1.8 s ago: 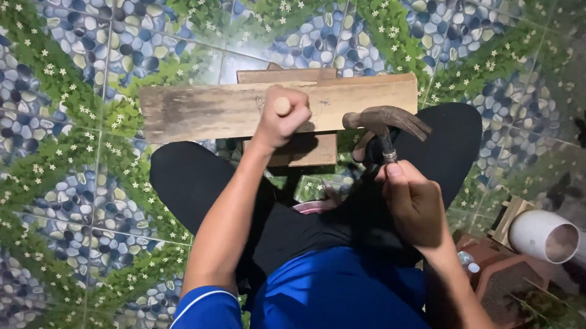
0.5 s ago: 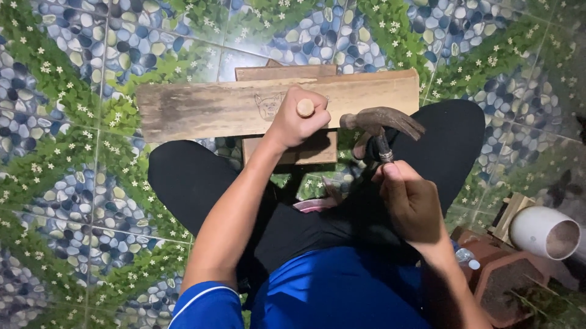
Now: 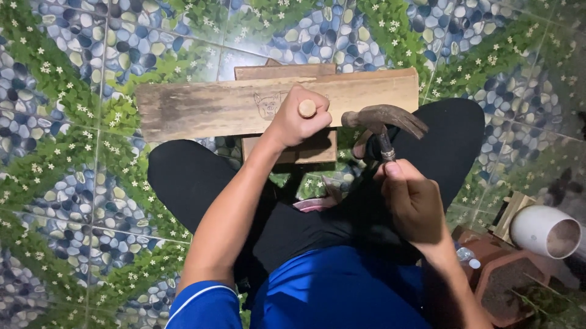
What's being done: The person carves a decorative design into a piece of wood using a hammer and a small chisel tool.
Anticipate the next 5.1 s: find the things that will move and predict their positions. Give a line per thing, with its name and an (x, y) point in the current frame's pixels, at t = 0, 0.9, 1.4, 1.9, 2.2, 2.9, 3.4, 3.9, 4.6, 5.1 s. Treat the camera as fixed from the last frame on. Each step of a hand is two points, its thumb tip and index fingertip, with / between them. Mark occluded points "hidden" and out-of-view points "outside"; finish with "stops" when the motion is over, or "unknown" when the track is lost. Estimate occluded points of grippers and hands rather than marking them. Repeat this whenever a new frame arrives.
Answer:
claw hammer: (384, 139) (378, 136) (380, 137) (350, 127) (387, 115) (390, 134) (390, 136) (391, 134) (342, 132) (347, 143)
small chisel with wooden handle: (307, 110) (304, 105) (303, 102) (304, 104) (308, 104) (291, 107) (272, 114) (283, 114) (294, 107) (298, 110)
left hand: (328, 115)/(305, 125) (326, 111)/(304, 122) (329, 113)/(315, 120) (332, 117)/(313, 123) (329, 110)/(310, 122) (324, 100)/(303, 123) (297, 96)/(287, 126) (312, 108)/(294, 128) (321, 101)/(308, 115) (319, 106)/(304, 120)
right hand: (390, 162)/(371, 183) (385, 157)/(363, 180) (384, 162)/(369, 186) (358, 152)/(351, 161) (393, 141)/(371, 163) (397, 157)/(378, 173) (396, 158)/(377, 174) (399, 157)/(379, 173) (349, 154)/(348, 169) (356, 160)/(360, 180)

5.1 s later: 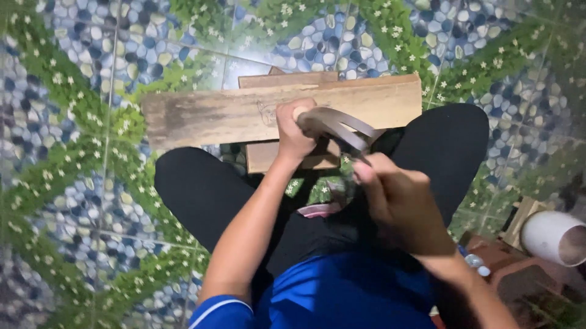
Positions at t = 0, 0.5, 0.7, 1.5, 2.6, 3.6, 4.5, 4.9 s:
claw hammer: (348, 149) (390, 142) (387, 145) (387, 146) (365, 141) (389, 139) (366, 148) (377, 140)
small chisel with wooden handle: (300, 116) (289, 118) (273, 114) (287, 112) (308, 118) (298, 114) (309, 111) (303, 112)
left hand: (321, 112)/(307, 127) (311, 109)/(301, 130) (303, 104)/(291, 126) (311, 105)/(300, 126) (329, 107)/(312, 129) (319, 103)/(305, 126) (326, 96)/(324, 116) (318, 96)/(311, 120)
right hand: (357, 166)/(362, 186) (396, 164)/(382, 184) (395, 166)/(378, 184) (393, 165)/(377, 186) (368, 160)/(366, 177) (395, 160)/(379, 179) (379, 172)/(375, 175) (377, 161)/(383, 184)

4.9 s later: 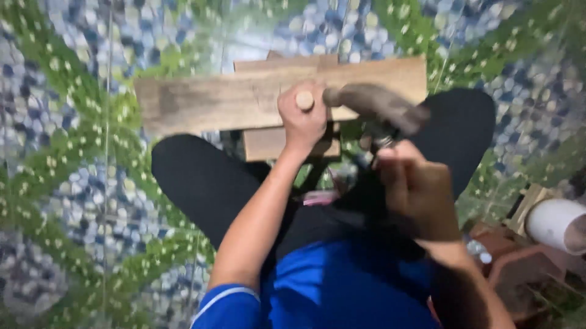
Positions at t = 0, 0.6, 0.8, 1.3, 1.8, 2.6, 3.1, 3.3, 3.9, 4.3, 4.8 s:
claw hammer: (380, 131) (401, 126) (401, 127) (394, 127) (389, 123) (407, 149) (403, 163) (406, 198) (399, 198) (406, 202) (423, 188)
small chisel with wooden handle: (304, 101) (295, 100) (294, 100) (289, 99) (302, 99) (325, 98) (285, 98) (279, 92) (282, 96) (290, 98) (297, 91)
left hand: (319, 84)/(313, 110) (315, 85)/(309, 112) (315, 86)/(306, 112) (310, 84)/(301, 111) (321, 86)/(314, 110) (338, 83)/(330, 105) (305, 85)/(303, 102) (298, 80)/(300, 99) (302, 80)/(306, 98) (310, 83)/(305, 107) (313, 72)/(310, 99)
right hand: (380, 153)/(386, 177) (406, 150)/(388, 171) (406, 150)/(389, 171) (401, 150)/(386, 172) (396, 146)/(379, 170) (400, 178)/(406, 162) (407, 187)/(397, 204) (412, 222)/(399, 232) (406, 223)/(394, 233) (414, 228)/(401, 241) (426, 217)/(412, 224)

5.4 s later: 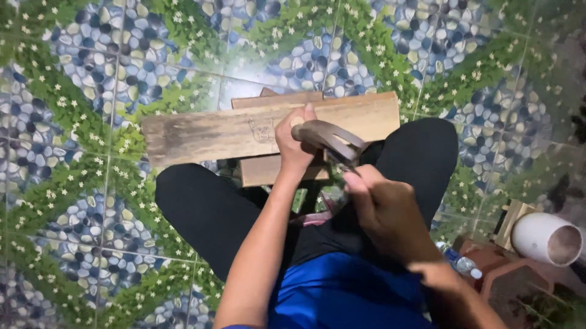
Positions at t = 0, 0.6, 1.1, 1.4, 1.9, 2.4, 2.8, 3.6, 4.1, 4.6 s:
claw hammer: (340, 160) (386, 148) (383, 161) (382, 161) (376, 158) (334, 149) (350, 152) (381, 154) (371, 153) (326, 145)
small chisel with wooden handle: (297, 133) (291, 132) (286, 133) (284, 133) (286, 132) (294, 130) (307, 136) (286, 128) (295, 130) (294, 128)
left hand: (310, 107)/(312, 130) (303, 110)/(305, 137) (296, 110)/(300, 137) (293, 109)/(298, 138) (297, 108)/(299, 135) (304, 109)/(308, 134) (321, 116)/(320, 137) (298, 106)/(301, 132) (305, 106)/(306, 134) (308, 111)/(315, 121)
right hand: (347, 180)/(351, 190) (392, 172)/(382, 193) (390, 181)/(379, 201) (390, 182)/(377, 202) (385, 179)/(375, 201) (344, 167)/(350, 189) (358, 172)/(364, 190) (389, 176)/(380, 197) (381, 172)/(371, 195) (343, 170)/(342, 172)

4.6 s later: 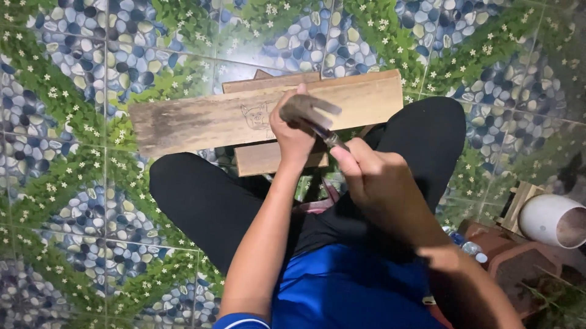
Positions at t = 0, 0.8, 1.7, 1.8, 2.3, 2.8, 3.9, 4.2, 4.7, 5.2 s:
claw hammer: (322, 131) (383, 144) (388, 143) (387, 143) (380, 134) (366, 158) (382, 138) (375, 136) (329, 124) (361, 127)
small chisel with wooden handle: (290, 112) (288, 107) (271, 114) (272, 115) (289, 109) hidden (276, 105) (279, 106) (293, 105) (307, 105)
left hand: (305, 94)/(312, 104) (300, 83)/(303, 114) (283, 88)/(292, 117) (283, 89)/(293, 117) (298, 84)/(300, 115) (306, 87)/(306, 112) (289, 80)/(294, 110) (291, 80)/(295, 110) (305, 103)/(298, 97) (319, 90)/(322, 83)
right hand: (341, 157)/(340, 159) (390, 164)/(382, 188) (395, 163)/(383, 188) (394, 163)/(383, 186) (389, 160)/(375, 184) (368, 180)/(363, 178) (389, 159)/(379, 183) (383, 158)/(377, 181) (342, 151)/(342, 163) (372, 151)/(370, 158)

